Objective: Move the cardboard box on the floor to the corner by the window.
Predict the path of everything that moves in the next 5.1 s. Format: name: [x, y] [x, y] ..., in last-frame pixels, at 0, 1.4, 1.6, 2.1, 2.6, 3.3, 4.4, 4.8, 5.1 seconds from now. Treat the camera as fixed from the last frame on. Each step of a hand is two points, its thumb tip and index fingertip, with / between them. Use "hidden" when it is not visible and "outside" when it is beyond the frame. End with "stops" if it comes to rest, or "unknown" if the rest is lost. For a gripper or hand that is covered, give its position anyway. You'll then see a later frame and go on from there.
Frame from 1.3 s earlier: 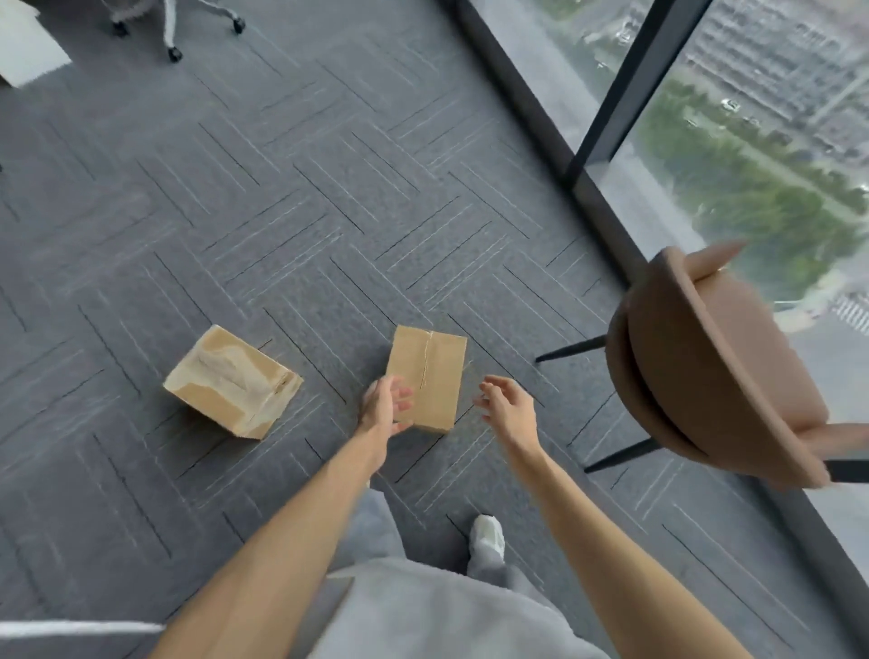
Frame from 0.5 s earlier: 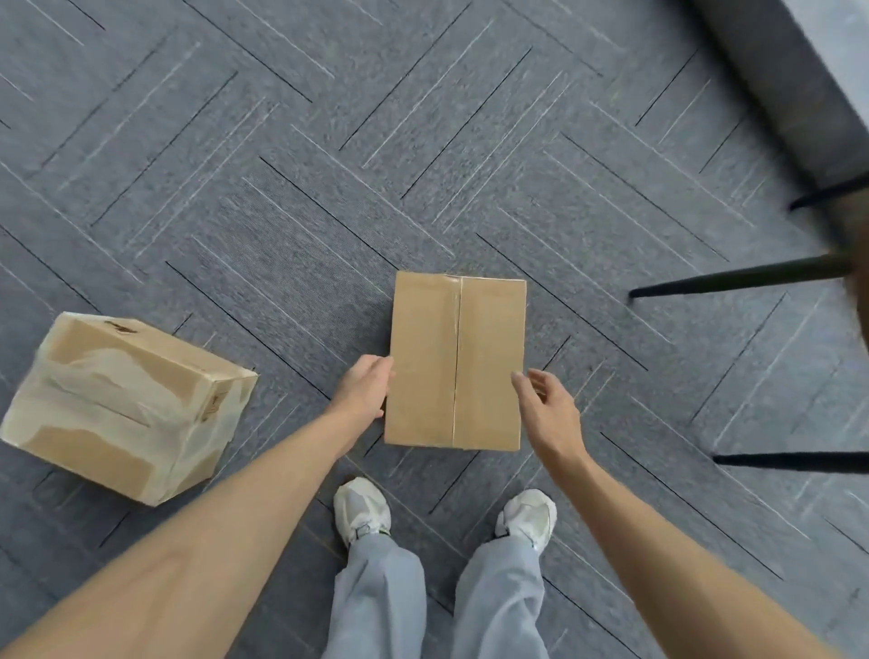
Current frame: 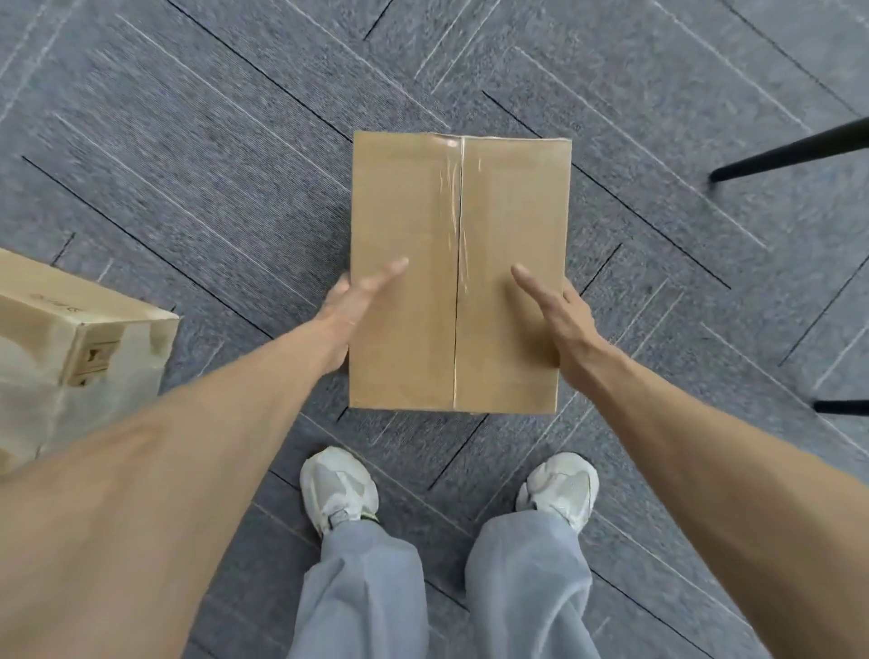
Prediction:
plain brown cardboard box: [459, 272] hidden hidden hidden hidden hidden hidden outside outside

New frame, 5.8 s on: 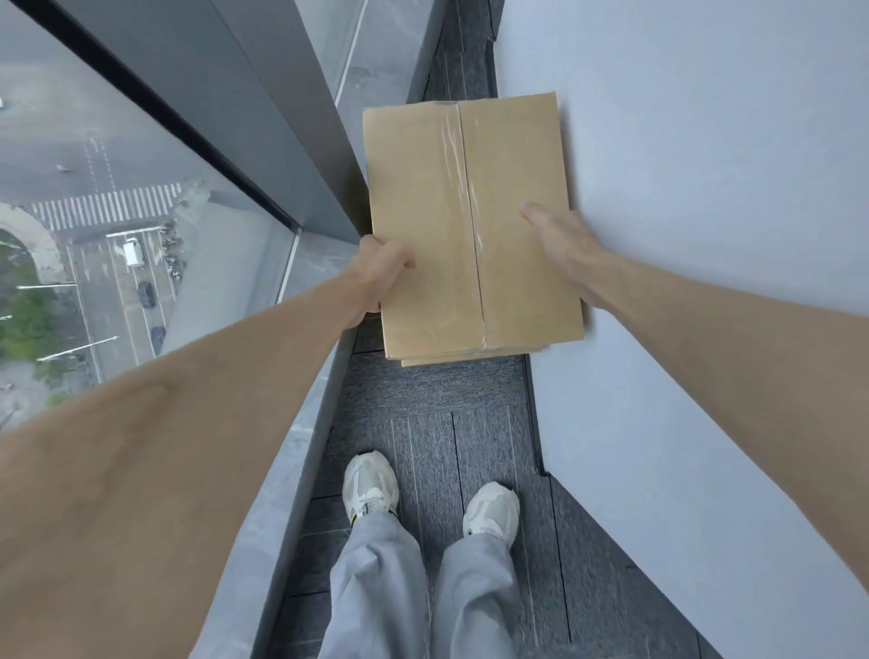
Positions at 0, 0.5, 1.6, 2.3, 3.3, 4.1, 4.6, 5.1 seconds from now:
plain brown cardboard box: [472, 227] [476, 238] [471, 265] [471, 265] hidden hidden hidden hidden
left hand: [414, 262]/[395, 252] [412, 276]/[405, 261] [294, 262]/[290, 256] unknown
right hand: [517, 193]/[549, 214] [534, 216]/[573, 223] [734, 314]/[654, 318] unknown

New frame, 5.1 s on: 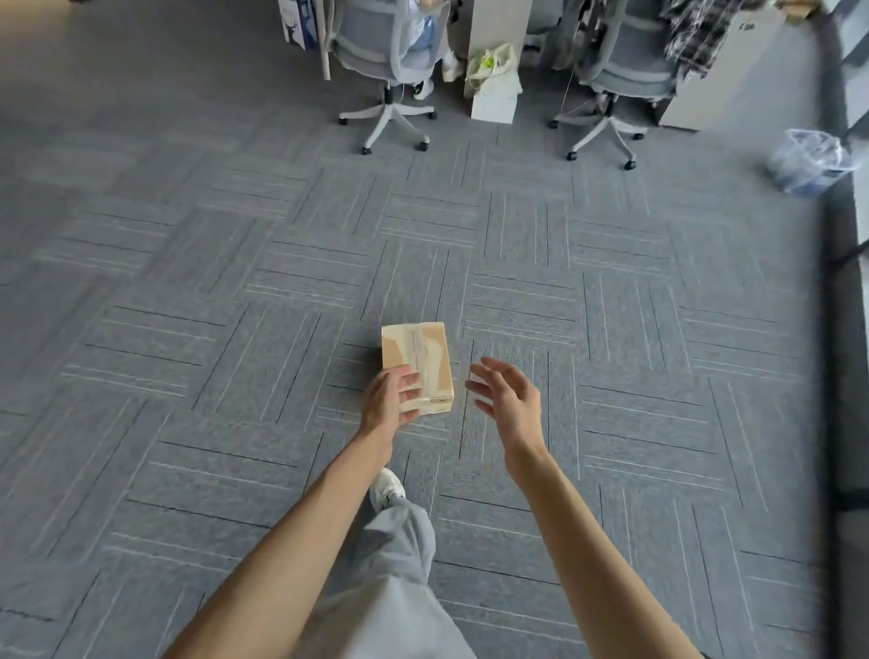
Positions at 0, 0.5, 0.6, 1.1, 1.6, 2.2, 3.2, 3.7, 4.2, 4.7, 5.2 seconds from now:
cardboard box with pale torn patches: [418, 365] [418, 365] [418, 365] [418, 365] [417, 366] [417, 348] [353, 221] [88, 342] outside outside hidden
left hand: [403, 373]/[416, 369] [400, 299]/[408, 303] [402, 305]/[409, 309] [412, 334]/[414, 343] [402, 354]/[387, 366] [402, 335]/[388, 347] [320, 227]/[296, 238] [19, 385]/outside outside outside unknown
right hand: [482, 368]/[476, 361] [462, 290]/[458, 288] [468, 295]/[464, 294] [450, 342]/[450, 345] [439, 351]/[447, 359] [438, 327]/[442, 335] [391, 185]/[396, 194] [136, 291]/[143, 287] outside outside unknown

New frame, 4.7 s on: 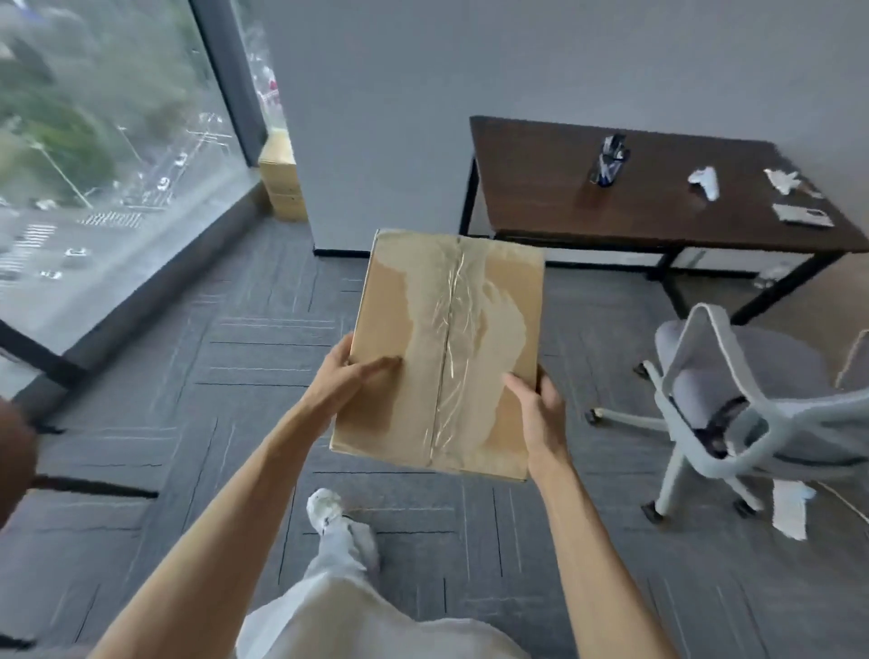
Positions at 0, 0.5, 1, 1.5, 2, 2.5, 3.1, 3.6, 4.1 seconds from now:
cardboard box with pale torn patches: [443, 353] [249, 208] [184, 130] [161, 76] [154, 59] [218, 54] [256, 81] [274, 98] [278, 107]
left hand: [396, 358]/[384, 341] [215, 220]/[204, 214] [157, 137]/[139, 131] [140, 82]/[127, 92] [134, 64]/[127, 65] [196, 49]/[197, 56] [234, 77]/[236, 85] [254, 99]/[254, 103] [256, 108]/[261, 112]
right hand: [507, 374]/[513, 359] [308, 218]/[320, 210] [235, 142]/[244, 143] [202, 83]/[210, 82] [189, 70]/[198, 67] [237, 58]/[248, 66] [271, 80]/[289, 91] [287, 98]/[299, 106] [291, 107]/[309, 115]

